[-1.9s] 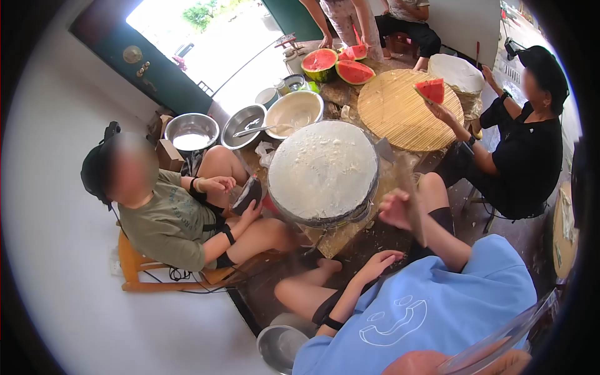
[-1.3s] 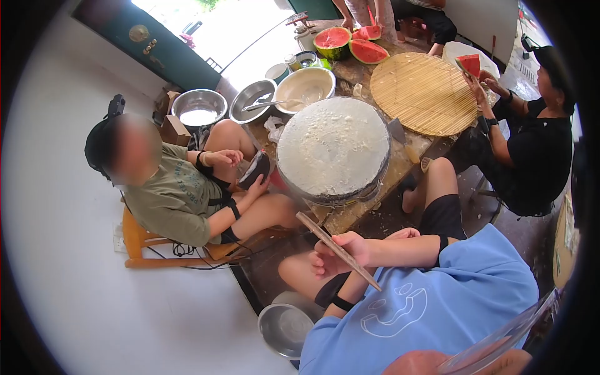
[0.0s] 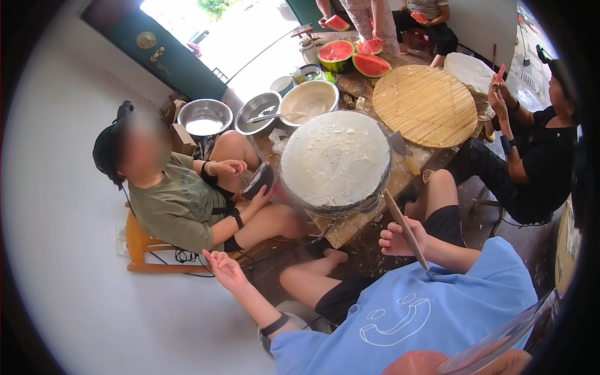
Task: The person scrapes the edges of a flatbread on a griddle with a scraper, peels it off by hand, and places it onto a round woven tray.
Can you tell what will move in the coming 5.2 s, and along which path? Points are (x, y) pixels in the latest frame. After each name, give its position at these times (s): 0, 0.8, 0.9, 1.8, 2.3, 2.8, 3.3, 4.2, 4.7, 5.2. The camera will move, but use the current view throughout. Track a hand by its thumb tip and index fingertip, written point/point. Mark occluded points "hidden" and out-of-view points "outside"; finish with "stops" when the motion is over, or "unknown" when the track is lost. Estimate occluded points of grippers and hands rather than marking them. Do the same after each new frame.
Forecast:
flat wooden scraper: (406, 231) (346, 275) (341, 280) (456, 172) stops
left hand: (210, 259)/(203, 248) (398, 246)/(412, 246) (404, 250)/(421, 251) (297, 269)/(285, 268) stops
right hand: (405, 215)/(403, 231) (342, 261)/(333, 278) (339, 264)/(327, 282) (462, 169)/(453, 172) (461, 170)/(449, 170) stops

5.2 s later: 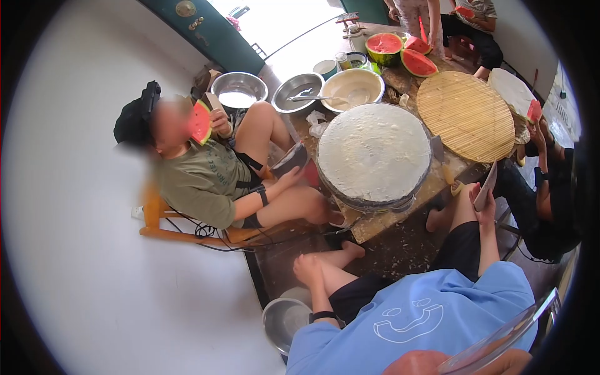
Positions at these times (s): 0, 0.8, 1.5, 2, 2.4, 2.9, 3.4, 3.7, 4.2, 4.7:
left hand: (314, 258)/(303, 255) (313, 258)/(304, 255) (314, 258)/(305, 255) (314, 258)/(305, 255) (314, 258)/(306, 256) (309, 254)/(302, 252) (310, 259)/(323, 256) (290, 247)/(300, 241) (333, 247)/(329, 243) (325, 250)/(324, 248)

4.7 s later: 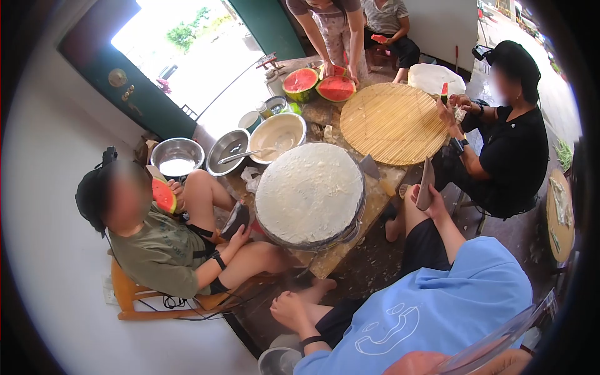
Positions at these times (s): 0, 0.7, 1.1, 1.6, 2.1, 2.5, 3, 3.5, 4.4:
flat wooden scraper: (426, 185) (425, 184) (425, 184) (425, 184) (425, 183) (425, 183) (391, 212) (354, 255) (278, 161)
left hand: (290, 296)/(289, 294) (288, 296)/(288, 295) (289, 296)/(288, 295) (288, 296)/(288, 295) (289, 295)/(287, 294) (288, 296)/(287, 294) (287, 287)/(286, 283) (348, 265)/(345, 256) (274, 170)/(272, 164)
right hand: (431, 184)/(420, 184) (430, 183)/(421, 183) (431, 184)/(422, 183) (431, 184)/(421, 182) (430, 184)/(420, 182) (430, 184)/(420, 182) (398, 213)/(395, 204) (363, 262)/(364, 250) (286, 153)/(285, 155)

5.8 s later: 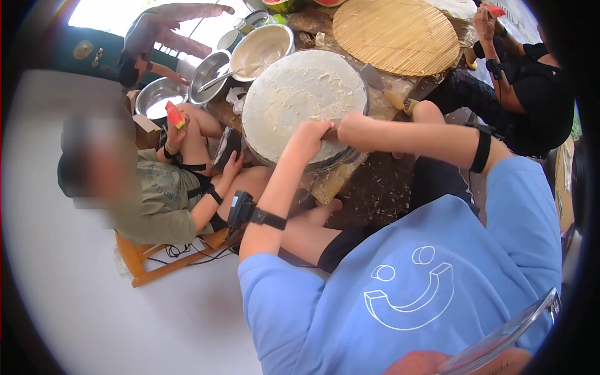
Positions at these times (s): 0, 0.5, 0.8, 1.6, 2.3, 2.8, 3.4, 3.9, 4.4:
flat wooden scraper: (331, 134) (314, 167) (288, 180) (277, 68) (271, 131) (311, 167) (260, 95) (268, 98) (308, 135)
left hand: (319, 134)/(330, 128) (283, 169)/(295, 159) (275, 176)/(287, 168) (269, 70)/(275, 67) (258, 140)/(264, 132) (297, 170)/(299, 165) (254, 103)/(249, 101) (263, 108)/(259, 106) (296, 145)/(297, 141)
right hand: (360, 144)/(355, 139) (318, 182)/(316, 175) (313, 194)/(307, 186) (287, 68)/(287, 69) (285, 127)/(287, 124) (330, 153)/(331, 152) (275, 85)/(272, 86) (281, 88)/(280, 89) (330, 123)/(329, 123)

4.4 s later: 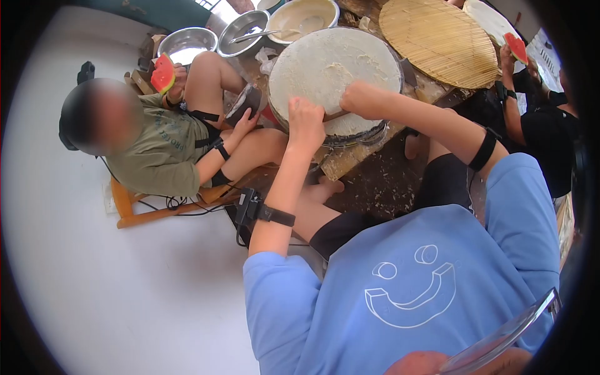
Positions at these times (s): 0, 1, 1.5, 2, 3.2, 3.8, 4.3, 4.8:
flat wooden scraper: (334, 114) (299, 35) (320, 53) (356, 111) (304, 46) (358, 49) (382, 82) (351, 134)
left hand: (319, 120)/(321, 117) (290, 47)/(288, 45) (310, 65)/(307, 60) (345, 121)/(345, 115) (304, 56)/(299, 50) (350, 59)/(351, 53) (365, 87)/(372, 83) (335, 134)/(346, 134)
right hand: (359, 107)/(358, 108) (319, 33)/(317, 35) (340, 49)/(339, 51) (388, 109)/(385, 109) (313, 39)/(309, 38) (374, 44)/(368, 44) (402, 85)/(396, 81) (373, 148)/(372, 141)

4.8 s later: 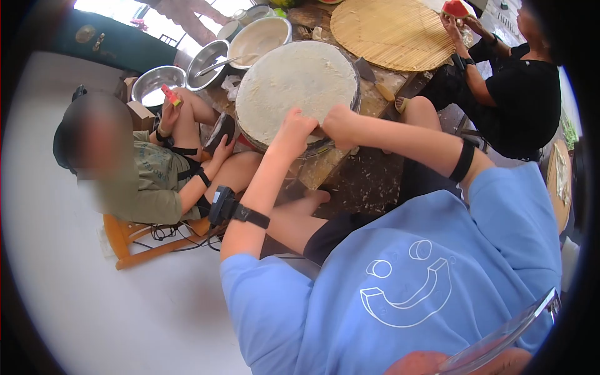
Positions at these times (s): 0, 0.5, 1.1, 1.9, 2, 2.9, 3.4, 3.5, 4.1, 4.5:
flat wooden scraper: (318, 131) (290, 74) (286, 54) (328, 95) (325, 104) (321, 43) (258, 86) (255, 97) (309, 143) (324, 98)
left hand: (303, 133)/(313, 131) (271, 84)/(277, 80) (282, 62)/(280, 54) (314, 102)/(318, 96) (310, 112)/(317, 104) (314, 43)/(316, 44) (248, 91)/(256, 84) (246, 103)/(252, 96) (300, 155)/(303, 152) (314, 115)/(313, 107)
right hand: (342, 139)/(340, 134) (312, 71)/(305, 74) (298, 54)/(297, 49) (344, 100)/(342, 93) (342, 110)/(339, 104) (328, 52)/(321, 51) (270, 87)/(267, 86) (270, 100)/(268, 99) (327, 145)/(328, 143) (335, 95)/(328, 88)

